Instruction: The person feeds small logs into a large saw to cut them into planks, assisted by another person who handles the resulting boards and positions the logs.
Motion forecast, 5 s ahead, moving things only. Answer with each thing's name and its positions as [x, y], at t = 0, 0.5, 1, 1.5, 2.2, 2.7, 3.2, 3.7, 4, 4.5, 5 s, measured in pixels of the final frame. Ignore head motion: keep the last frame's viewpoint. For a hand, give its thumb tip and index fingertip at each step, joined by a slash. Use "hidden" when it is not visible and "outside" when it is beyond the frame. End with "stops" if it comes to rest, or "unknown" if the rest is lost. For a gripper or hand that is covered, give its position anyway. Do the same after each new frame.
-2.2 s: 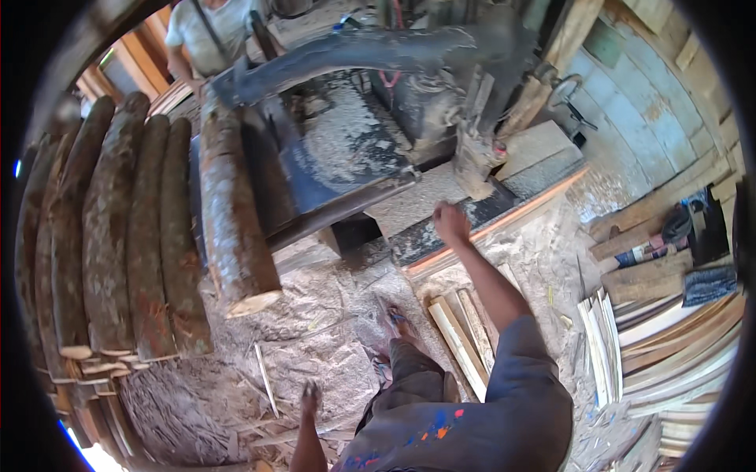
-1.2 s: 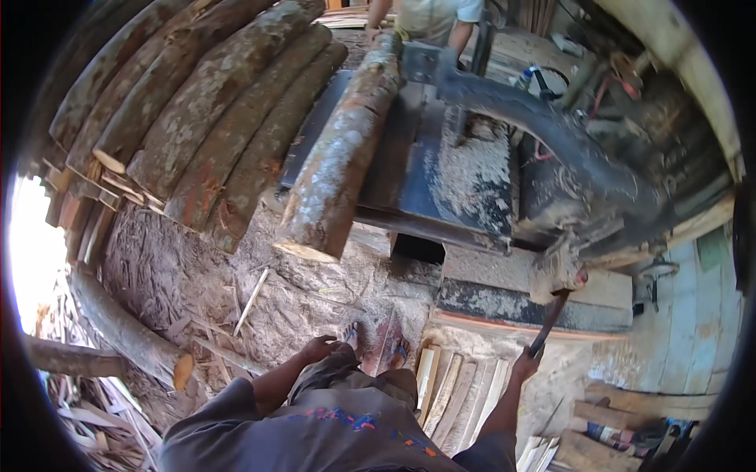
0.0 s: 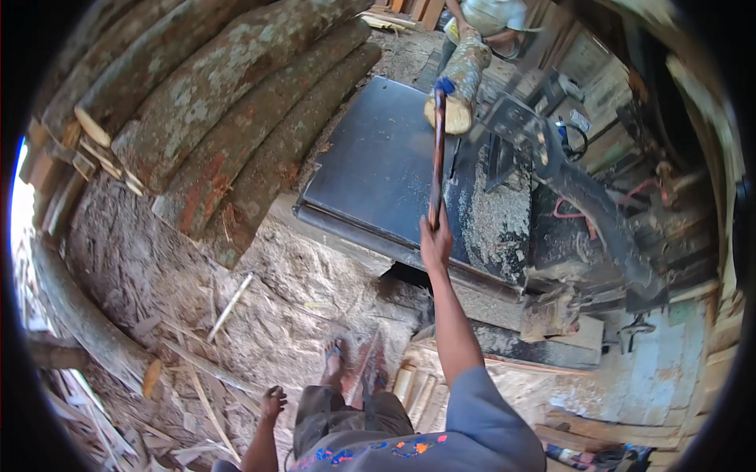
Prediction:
lichen-spotted log: [462, 80] [462, 80] [462, 80] [462, 80] [428, 193] [412, 235] [383, 317] [395, 239] [400, 200] [408, 148] [429, 144]
stick with blue tip: [438, 159] [483, 354] [551, 359] stops
wide pale wood slab: hidden hidden hidden hidden [459, 218] [451, 262] [424, 359] [404, 408] [441, 374] [425, 333] [396, 426]
left hand: [280, 388]/[278, 387] [315, 421]/[310, 416] [329, 375]/[326, 368] [306, 381]/[302, 387] [383, 251]/[372, 235] [347, 329]/[343, 306] [298, 394]/[332, 398] unknown
right hand: [427, 218]/[445, 201] [457, 401]/[472, 391] [550, 374]/[567, 368] [407, 351]/[409, 346] [451, 253]/[445, 250] [426, 326]/[426, 309] [391, 416]/[397, 390] [386, 468]/[372, 458] outside/[415, 470] outside outside

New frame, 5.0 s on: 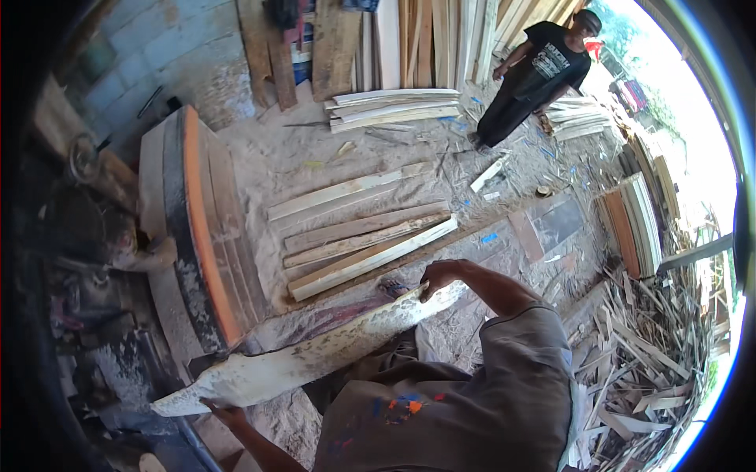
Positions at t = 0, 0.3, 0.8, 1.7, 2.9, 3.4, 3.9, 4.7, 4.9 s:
lichen-spotted log: [143, 459] [134, 451] [121, 438] [121, 438] outside outside outside hidden hidden
wide pale wood slab: [313, 358] [462, 234] hidden hidden hidden hidden hidden hidden hidden
narrow bark-covered slab: hidden hidden hidden hidden [185, 446] [233, 441] [280, 399] [228, 343] [220, 357]
left hand: [211, 392]/[205, 388] [386, 277]/[392, 275] [332, 324]/[323, 327] [305, 437]/[311, 439] [282, 466]/[277, 461] [353, 447]/[337, 442] [404, 414]/[390, 386] [248, 471]/[235, 444] [219, 383]/[221, 365]
right hand: [425, 302]/[425, 288] [556, 188]/[561, 179] [402, 293]/[395, 286] [254, 373]/[250, 368] [241, 436]/[236, 420] [320, 410]/[298, 397] [362, 336]/[355, 329] [319, 266]/[344, 260] [313, 258]/[335, 252]

